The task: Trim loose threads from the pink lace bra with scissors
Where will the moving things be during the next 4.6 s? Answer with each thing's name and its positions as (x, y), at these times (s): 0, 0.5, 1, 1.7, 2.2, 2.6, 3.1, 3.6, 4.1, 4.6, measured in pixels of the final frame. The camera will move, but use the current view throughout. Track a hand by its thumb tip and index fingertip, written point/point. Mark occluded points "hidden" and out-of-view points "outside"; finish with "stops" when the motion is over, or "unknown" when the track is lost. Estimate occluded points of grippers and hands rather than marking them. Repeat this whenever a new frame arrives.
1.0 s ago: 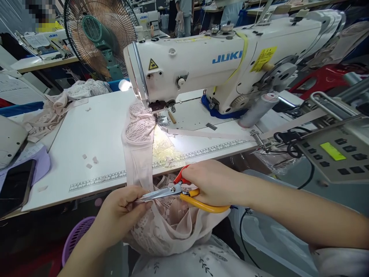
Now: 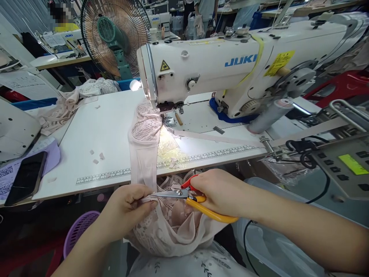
scissors with red and yellow handles: (190, 195) (190, 196) (190, 197) (189, 197) (188, 196) (184, 206) (174, 219) (181, 212) (186, 209) (177, 211)
pink lace bra: (172, 228) (171, 229) (172, 229) (171, 229) (170, 229) (161, 227) (153, 219) (152, 225) (152, 232) (149, 234)
left hand: (154, 201)/(157, 207) (154, 203)/(160, 205) (155, 204)/(158, 207) (154, 204)/(159, 207) (155, 203)/(156, 209) (147, 192)/(150, 195) (131, 188)/(131, 188) (118, 203)/(118, 202) (122, 210)/(128, 207) (126, 209)/(125, 211)
right hand: (189, 202)/(202, 199) (189, 201)/(201, 200) (189, 200)/(199, 199) (189, 198)/(198, 199) (188, 198)/(201, 199) (181, 229)/(181, 207) (181, 219)/(180, 214) (176, 214)/(183, 209) (178, 212)/(178, 210) (171, 220)/(179, 215)

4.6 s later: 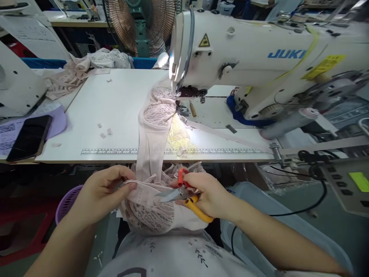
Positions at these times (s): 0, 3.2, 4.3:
scissors with red and yellow handles: (184, 195) (232, 177) (222, 136)
pink lace bra: (157, 209) (169, 206) (137, 227)
left hand: (138, 183)/(136, 185) (122, 177)/(118, 178) unknown
right hand: (178, 201)/(185, 198) (223, 180)/(235, 183) (158, 245)/(171, 235)

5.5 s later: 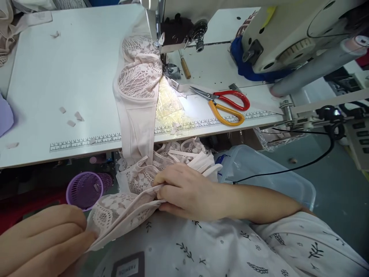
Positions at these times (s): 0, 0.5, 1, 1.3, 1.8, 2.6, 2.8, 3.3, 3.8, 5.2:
pink lace bra: (124, 215) (126, 225) (134, 210) (139, 220) (135, 218) (178, 190) (181, 183) (201, 193) (209, 193) (227, 186)
right hand: (161, 209)/(163, 201) (168, 215)/(181, 219) (167, 205)/(167, 208) (172, 204)/(172, 208) (169, 207)/(170, 213) (204, 168)/(194, 166) (215, 159)/(207, 154) (234, 173)/(231, 173) (228, 168)/(232, 171) (241, 169)/(235, 171)

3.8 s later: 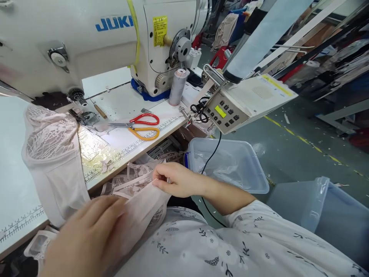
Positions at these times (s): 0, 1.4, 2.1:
pink lace bra: (138, 219) (150, 204) (144, 202)
left hand: (133, 212)/(136, 198) (147, 188)/(155, 186) (144, 182)/(142, 182)
right hand: (153, 184)/(157, 185) (154, 182)/(155, 185) (160, 176)/(149, 179)

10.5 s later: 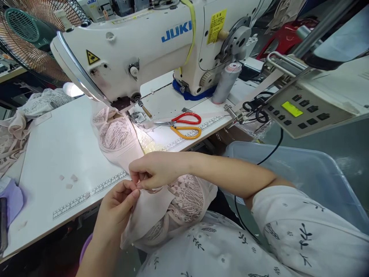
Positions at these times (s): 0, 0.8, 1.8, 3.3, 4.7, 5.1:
scissors with red and yellow handles: (178, 125) (180, 128) (165, 208) hidden (179, 195) (153, 184)
pink lace bra: (164, 209) (161, 209) (145, 227) (170, 214) (147, 234) (151, 243)
left hand: (140, 188)/(137, 189) (130, 190)/(131, 196) (131, 194)/(132, 201) (130, 216)/(138, 211) (115, 206)/(105, 184) (135, 201)/(119, 179)
right hand: (141, 186)/(142, 185) (194, 132)/(189, 127) (165, 233)/(180, 209) unknown

